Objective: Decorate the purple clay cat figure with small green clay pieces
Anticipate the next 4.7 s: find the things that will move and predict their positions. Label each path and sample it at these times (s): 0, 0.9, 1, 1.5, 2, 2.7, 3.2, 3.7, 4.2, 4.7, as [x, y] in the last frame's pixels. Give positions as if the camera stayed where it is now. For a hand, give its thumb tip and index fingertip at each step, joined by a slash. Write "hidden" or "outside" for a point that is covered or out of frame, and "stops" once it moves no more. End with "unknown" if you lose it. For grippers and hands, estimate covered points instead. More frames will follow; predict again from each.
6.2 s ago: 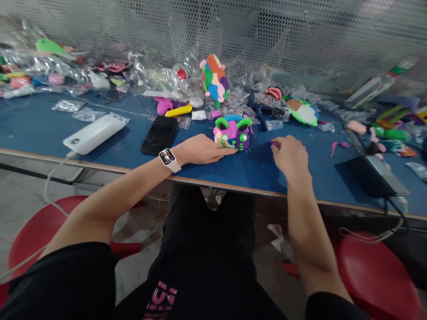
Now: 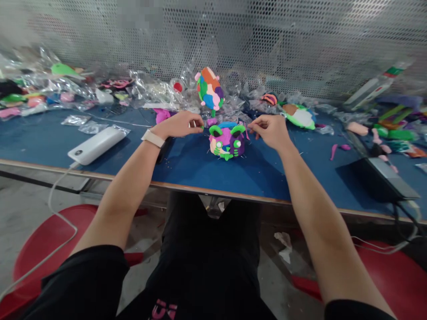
small green clay piece: [201, 126] hidden hidden hidden [203, 119] [198, 109] [203, 113] [202, 119] [201, 112] [200, 104]
small purple clay piece: [249, 126] [246, 124] [245, 123] [259, 115] [253, 125] [254, 122] [253, 123] [250, 141] [250, 135] [253, 123]
left hand: [202, 131]/[202, 129] [224, 122]/[229, 117] [225, 122]/[224, 119] [204, 103]/[208, 106] [207, 122]/[204, 120] [200, 113]/[201, 111] [204, 116]/[206, 117] [207, 120]/[204, 124] [198, 109]/[205, 107] [202, 106]/[209, 100]
right hand: [246, 123]/[250, 129] [240, 120]/[241, 118] [241, 120]/[242, 119] [257, 111]/[259, 122] [250, 127]/[251, 125] [251, 118]/[252, 126] [250, 120]/[256, 132] [247, 142]/[252, 142] [249, 137]/[247, 137] [248, 121]/[251, 126]

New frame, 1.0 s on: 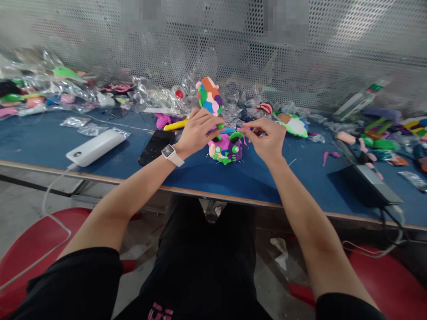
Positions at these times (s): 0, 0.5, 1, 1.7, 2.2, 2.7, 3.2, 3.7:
small green clay piece: hidden hidden [203, 124] [198, 115] [203, 119] [202, 125] [201, 118] [201, 110]
small purple clay piece: [244, 130] [257, 123] [251, 132] [251, 129] [251, 130] [248, 146] [248, 141] [251, 130]
left hand: [224, 128]/[223, 126] [205, 110]/[208, 112] [206, 127]/[204, 125] [201, 118]/[202, 117] [205, 122]/[206, 123] [207, 125]/[204, 129] [199, 115]/[205, 114] [203, 112]/[209, 107]
right hand: [240, 127]/[241, 126] [255, 119]/[257, 129] [248, 133]/[249, 132] [249, 125]/[250, 132] [248, 127]/[254, 139] [245, 148]/[250, 148] [247, 143]/[245, 143] [246, 128]/[248, 133]

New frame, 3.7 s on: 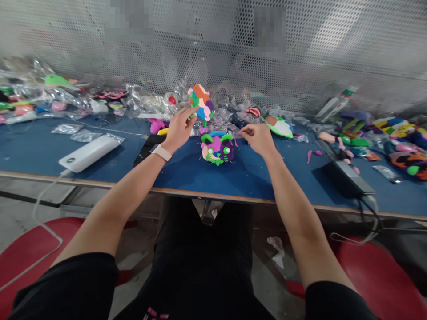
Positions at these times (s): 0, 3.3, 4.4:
small purple clay piece: [240, 132] [246, 151] [246, 151]
peach clay in clear wrapper: [327, 137] [330, 138] [253, 98]
left hand: [195, 117]/[201, 112] [192, 123]/[197, 126] [188, 115]/[195, 118]
right hand: [236, 130]/[239, 135] [305, 132]/[320, 130] [256, 95]/[254, 93]

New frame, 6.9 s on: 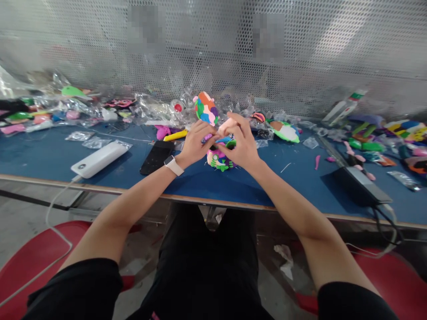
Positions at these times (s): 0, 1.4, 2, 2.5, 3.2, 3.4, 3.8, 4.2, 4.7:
peach clay in clear wrapper: [227, 126] [215, 122] [220, 126] [222, 127] [213, 125] [213, 126] [214, 133] [209, 139] [211, 142]
left hand: [219, 136]/[216, 139] [219, 137]/[217, 140] [219, 139]/[213, 145] [217, 142]/[211, 148] [214, 140]/[210, 146] [216, 140]/[211, 139] [219, 142]/[216, 125] [215, 140]/[215, 138] [216, 144]/[217, 142]
right hand: [217, 142]/[223, 137] [221, 139]/[219, 136] [221, 140]/[219, 147] [226, 140]/[231, 148] [224, 138]/[215, 140] [228, 135]/[218, 134] [229, 140]/[223, 135] [221, 151]/[216, 136] [220, 150]/[215, 139]

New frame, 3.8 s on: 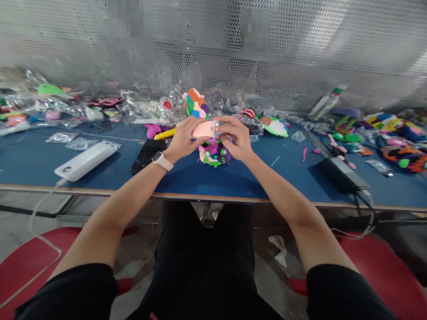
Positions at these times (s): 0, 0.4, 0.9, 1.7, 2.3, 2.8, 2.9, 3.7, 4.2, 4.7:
white power bank: [87, 161] [87, 161] [87, 161] [87, 161] [87, 161] [98, 155] [106, 154] [112, 158] stops
peach clay in clear wrapper: [205, 130] [198, 136] [200, 139] [194, 142] [205, 137] [203, 142] [203, 141] [210, 131] [209, 136] [201, 133]
left hand: [210, 139]/[207, 122] [206, 137]/[207, 136] [207, 141]/[208, 139] [206, 140]/[202, 144] [160, 126]/[156, 128] [116, 157]/[98, 152] [125, 156]/[108, 152] [217, 135]/[227, 121] [212, 134]/[216, 128] [204, 126]/[206, 127]
right hand: [220, 136]/[213, 132] [212, 148]/[206, 133] [212, 147]/[206, 136] [205, 152]/[198, 141] [210, 146]/[204, 133] [206, 149]/[201, 142] [207, 148]/[202, 142] [215, 142]/[209, 137] [206, 147]/[206, 141] [215, 138]/[219, 139]

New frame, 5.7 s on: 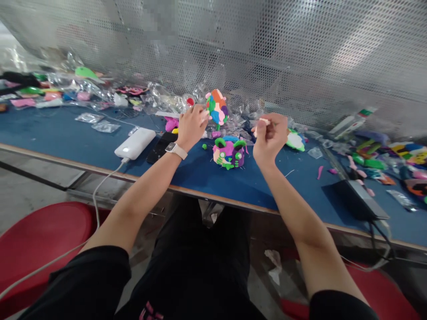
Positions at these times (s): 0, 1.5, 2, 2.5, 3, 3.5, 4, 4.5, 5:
peach clay in clear wrapper: [204, 116] [191, 142] stops
small peach clay piece: [260, 125] hidden [237, 129] [238, 135] [240, 137] [233, 133] [239, 142] stops
left hand: [208, 116]/[205, 111] [234, 141]/[248, 133] [236, 140]/[238, 125] [235, 139]/[237, 133] [236, 144]/[242, 130] [234, 139]/[232, 131] [235, 146]/[243, 136] [237, 143]/[243, 134] [236, 142]/[238, 134]
right hand: [262, 126]/[260, 113] [235, 138]/[255, 106] [239, 133]/[248, 119] [241, 134]/[238, 132] [233, 143]/[249, 134] [238, 136]/[237, 134] [236, 149]/[247, 138] [236, 142]/[243, 133] [233, 140]/[240, 134]

